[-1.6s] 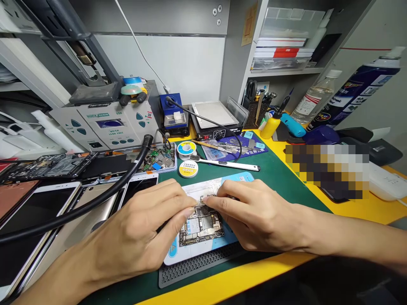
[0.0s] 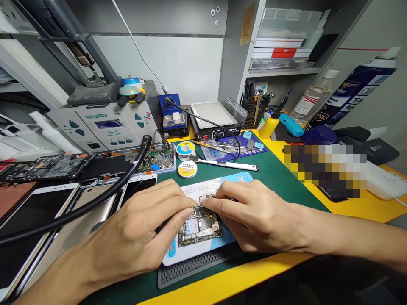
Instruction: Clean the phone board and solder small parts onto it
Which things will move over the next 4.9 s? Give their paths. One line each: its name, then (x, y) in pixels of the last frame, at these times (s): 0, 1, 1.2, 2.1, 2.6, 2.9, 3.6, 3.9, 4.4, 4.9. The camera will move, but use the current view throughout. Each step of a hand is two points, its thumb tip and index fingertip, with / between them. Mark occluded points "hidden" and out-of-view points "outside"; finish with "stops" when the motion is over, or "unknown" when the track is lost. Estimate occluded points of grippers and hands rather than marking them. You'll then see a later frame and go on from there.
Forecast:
small thin metal blade: hidden hidden hidden (206, 196) (213, 195) (214, 194) (223, 182) (228, 178) (231, 177) (211, 198)
right hand: (225, 209)/(204, 205) (225, 208)/(203, 204) (226, 207)/(205, 203) (225, 203)/(209, 200) (224, 197)/(212, 203) (225, 193)/(213, 199) (227, 185)/(217, 195) (234, 180)/(221, 191) (239, 179)/(226, 190) (218, 202)/(214, 211)

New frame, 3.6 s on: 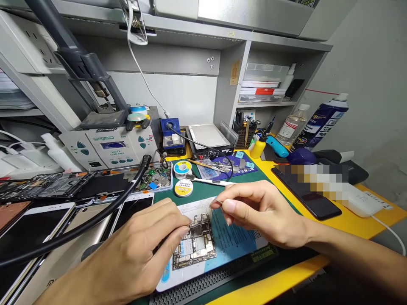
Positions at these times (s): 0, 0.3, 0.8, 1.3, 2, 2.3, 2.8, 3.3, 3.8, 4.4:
small thin metal blade: (216, 202) (220, 198) (223, 197) (206, 217) (198, 223) stops
right hand: (219, 205)/(211, 213) (224, 200)/(214, 210) (228, 199)/(218, 209) (212, 221)/(208, 230) (210, 229)/(207, 237) (210, 230)/(203, 235) (210, 228)/(206, 236) stops

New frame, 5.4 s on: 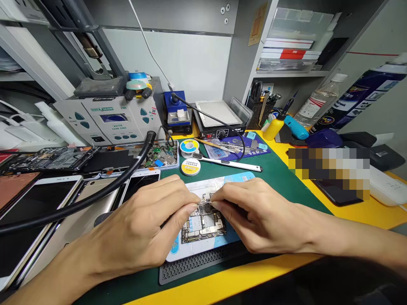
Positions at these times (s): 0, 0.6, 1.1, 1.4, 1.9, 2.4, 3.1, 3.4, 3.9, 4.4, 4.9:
right hand: (224, 210)/(216, 218) (221, 208)/(217, 215) (221, 207)/(217, 212) (222, 208)/(214, 208) (221, 206)/(212, 211) (222, 208)/(212, 213) (224, 205)/(213, 211) (224, 206)/(213, 211) (220, 205)/(217, 211) stops

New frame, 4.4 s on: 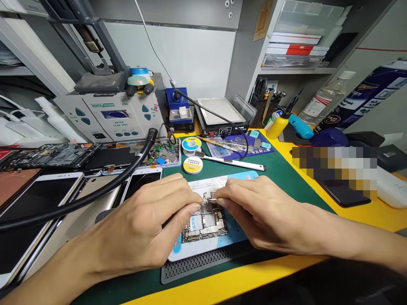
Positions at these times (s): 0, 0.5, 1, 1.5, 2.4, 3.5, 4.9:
right hand: (228, 206)/(221, 211) (227, 204)/(220, 209) (227, 206)/(217, 209) (227, 206)/(216, 211) (229, 206)/(218, 210) (228, 205)/(213, 204) (228, 207)/(214, 205)

